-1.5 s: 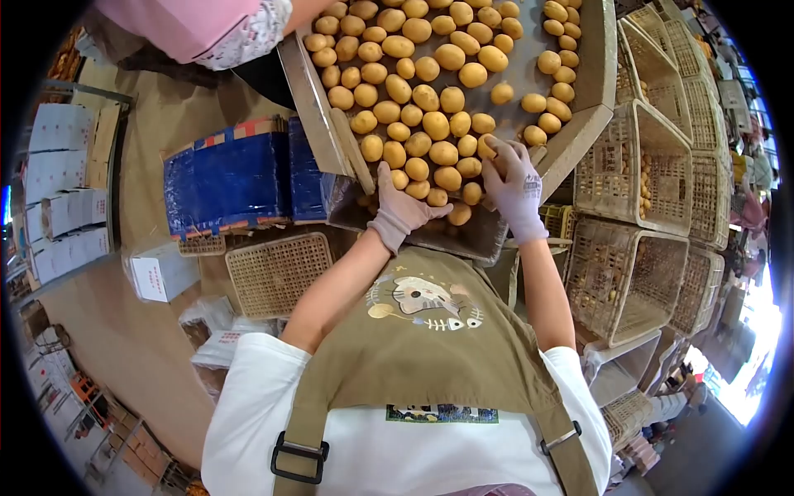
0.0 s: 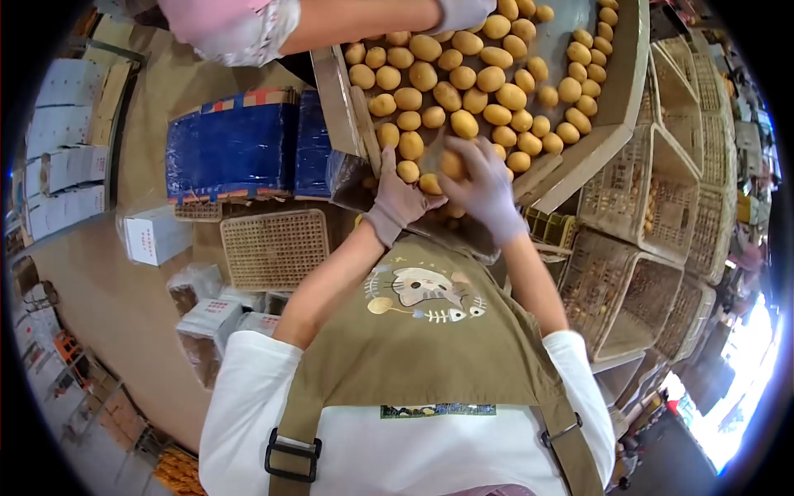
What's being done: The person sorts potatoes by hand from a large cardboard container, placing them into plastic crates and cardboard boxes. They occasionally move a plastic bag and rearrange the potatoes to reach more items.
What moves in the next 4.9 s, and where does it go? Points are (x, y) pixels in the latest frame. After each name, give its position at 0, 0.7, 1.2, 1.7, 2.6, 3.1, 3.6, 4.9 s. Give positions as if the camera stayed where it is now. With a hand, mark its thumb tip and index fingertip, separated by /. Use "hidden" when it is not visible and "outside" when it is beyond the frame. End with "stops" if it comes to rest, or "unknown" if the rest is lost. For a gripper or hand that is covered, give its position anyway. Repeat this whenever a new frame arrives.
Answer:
large oval yellow potato: hidden (442, 98) (475, 122) (492, 139) (484, 142) hidden hidden hidden
left hand: (386, 144)/(428, 144) (398, 142)/(446, 157) (380, 134)/(438, 139) (382, 131)/(442, 138) (386, 140)/(434, 150) (382, 137)/(425, 149) (385, 136)/(427, 145) (390, 144)/(423, 152)
right hand: (451, 175)/(458, 145) (435, 122)/(433, 97) (484, 130)/(484, 112) (493, 147)/(505, 122) (467, 167)/(480, 135) (450, 134)/(443, 115) (536, 156)/(540, 144) (482, 162)/(489, 129)

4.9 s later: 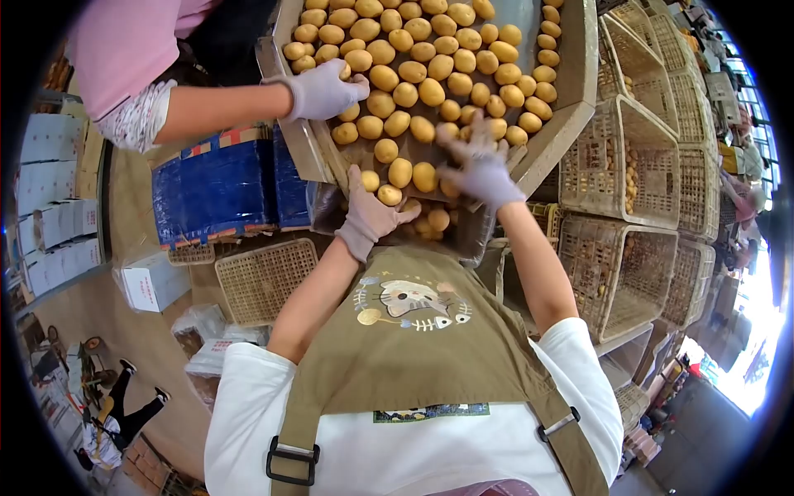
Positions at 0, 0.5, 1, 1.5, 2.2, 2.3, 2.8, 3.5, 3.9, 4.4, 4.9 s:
yellow potato: (530, 123) (530, 123) (530, 123) (529, 123) (517, 122) (517, 127) (664, 55) hidden hidden hidden hidden
yellow potato: hidden hidden hidden hidden (448, 66) (448, 66) (448, 66) (430, 43) (639, 42) hidden hidden
left hand: (355, 166)/(390, 168) (357, 166)/(397, 164) (359, 166)/(407, 162) stops
right hand: (445, 169)/(447, 135) (434, 199)/(435, 180) (462, 158)/(455, 133) (506, 135)/(518, 106) (502, 137)/(525, 75) (502, 145)/(526, 80) (625, 61)/(650, 46) (429, 63)/(435, 39) (597, 60)/(608, 47) (492, 69)/(483, 43) (417, 163)/(402, 129)

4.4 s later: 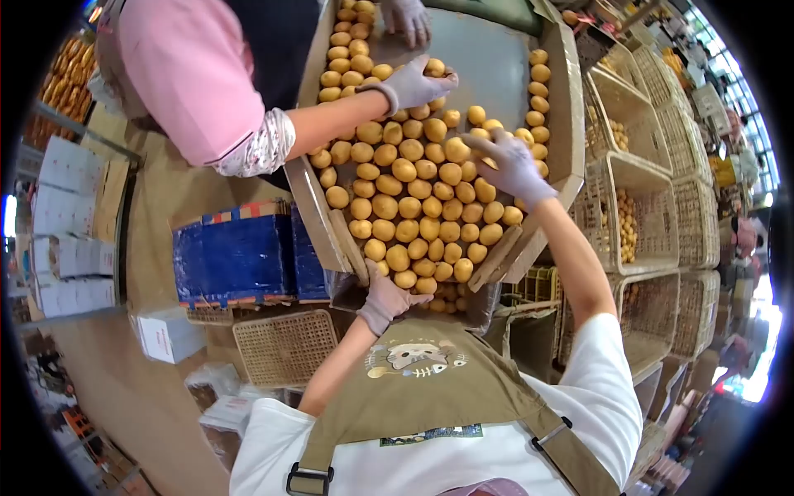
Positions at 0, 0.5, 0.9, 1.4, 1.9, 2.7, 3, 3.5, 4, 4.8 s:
left hand: (368, 250)/(414, 249) (367, 253)/(412, 247) (369, 253)/(414, 250) (366, 252)/(412, 249) (376, 251)/(415, 248) (365, 253)/(408, 253) (379, 256)/(418, 254) (371, 252)/(411, 249) (373, 255)/(416, 249) (396, 272)/(392, 258)
right hand: (487, 160)/(477, 136) (424, 252)/(410, 223) (479, 183)/(473, 168) (481, 185)/(491, 154) (527, 238)/(530, 218) (604, 216)/(611, 206) (514, 238)/(529, 219) (511, 237)/(527, 216) (513, 242)/(524, 220) (442, 259)/(445, 234)

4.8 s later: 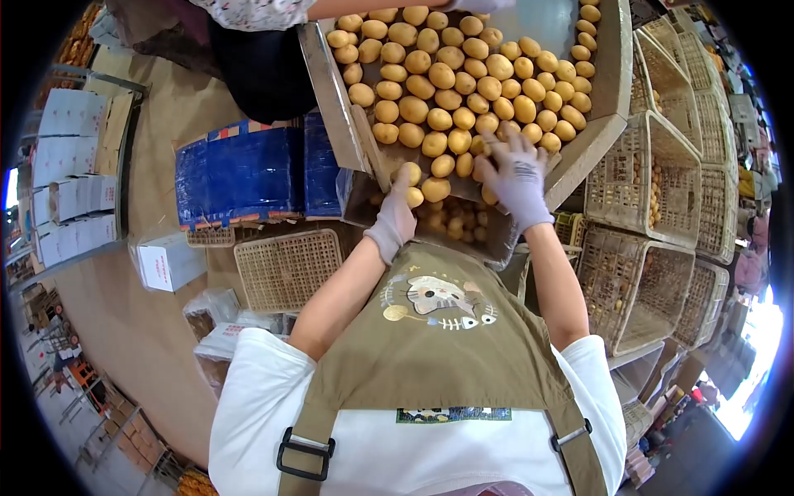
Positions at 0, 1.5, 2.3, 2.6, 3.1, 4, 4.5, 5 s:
yellow potato: hidden (408, 147) (408, 158) (532, 177) (629, 391) hidden hidden hidden
left hand: (421, 182)/(416, 168) (422, 171)/(438, 171) (392, 160)/(434, 166) (402, 156)/(438, 155) (412, 156)/(443, 161) (401, 160)/(437, 168) (405, 159)/(450, 165) (405, 166)/(454, 170)
right hand: (475, 173)/(480, 147) (472, 178)/(477, 144) (406, 146)/(405, 119) (544, 186)/(530, 154) (653, 328)/(650, 312) (494, 218)/(495, 203) (489, 181)/(493, 160) (485, 172)/(495, 149)

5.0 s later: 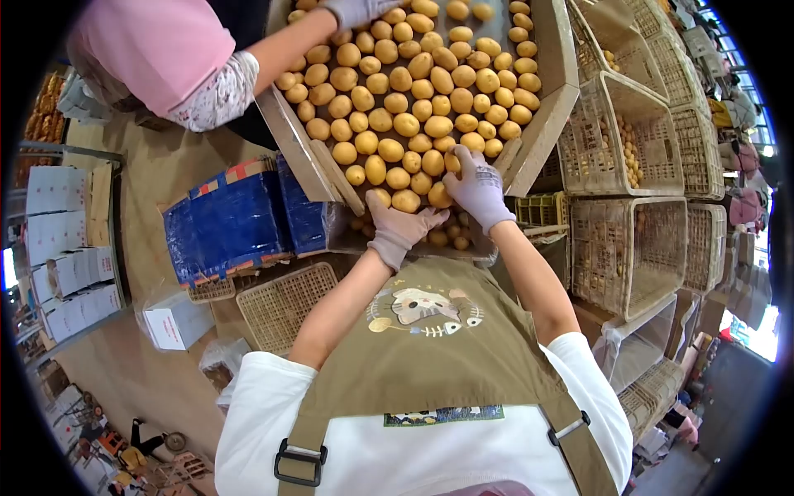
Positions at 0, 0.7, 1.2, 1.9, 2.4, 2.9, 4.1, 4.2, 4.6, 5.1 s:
yellow potato: (454, 161) (668, 319) hidden hidden hidden hidden hidden hidden hidden hidden
yellow potato: (440, 195) (440, 195) (436, 200) (448, 209) (642, 277) hidden hidden hidden hidden hidden
oval yellow potato: (406, 201) (406, 201) (406, 201) (406, 201) (406, 201) (406, 201) (418, 216) (415, 210) (412, 207) (409, 204)
left hand: (372, 187)/(421, 180) (401, 178)/(423, 171) (372, 176)/(415, 169) (362, 178)/(409, 173) (407, 171)/(445, 168) (393, 185)/(424, 177) (367, 183)/(412, 181) (367, 185)/(407, 184) (368, 187)/(408, 194) (370, 184)/(418, 180)
right hand: (449, 174)/(453, 150) (659, 309)/(659, 299) (445, 196)/(430, 220) (446, 213)/(441, 193) (641, 286)/(637, 270) (551, 193)/(553, 174) (429, 218)/(417, 196) (421, 221)/(411, 198) (408, 208)/(410, 202) (416, 213)/(415, 184)

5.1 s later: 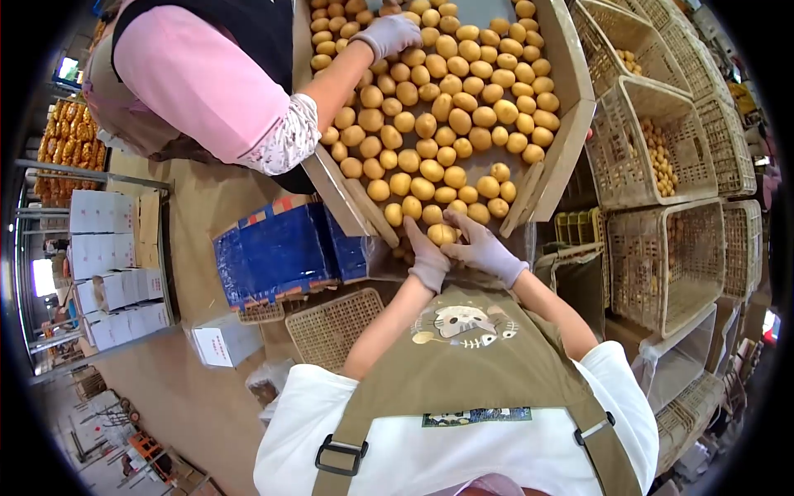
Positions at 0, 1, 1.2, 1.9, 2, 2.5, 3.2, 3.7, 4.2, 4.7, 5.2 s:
small yellow potato: hidden hidden hidden hidden hidden hidden (498, 122) (569, 278) hidden hidden hidden
yellow potato: hidden hidden hidden hidden hidden hidden (417, 149) (417, 149) (418, 128) (557, 102) hidden
left hand: (404, 216)/(450, 209) (405, 210)/(443, 206) (392, 219)/(420, 212) (388, 207)/(428, 197) (390, 208)/(429, 195) (387, 209)/(431, 195) (391, 208)/(432, 202) stops
right hand: (445, 243)/(445, 214) (663, 262)/(656, 244) (530, 202)/(533, 180) (464, 189)/(459, 166) (453, 152)/(448, 136) (463, 126)/(463, 101) (488, 131)/(489, 111) (580, 243)/(582, 228) (430, 152)/(424, 125) (549, 114)/(576, 60) (526, 157)/(526, 142)

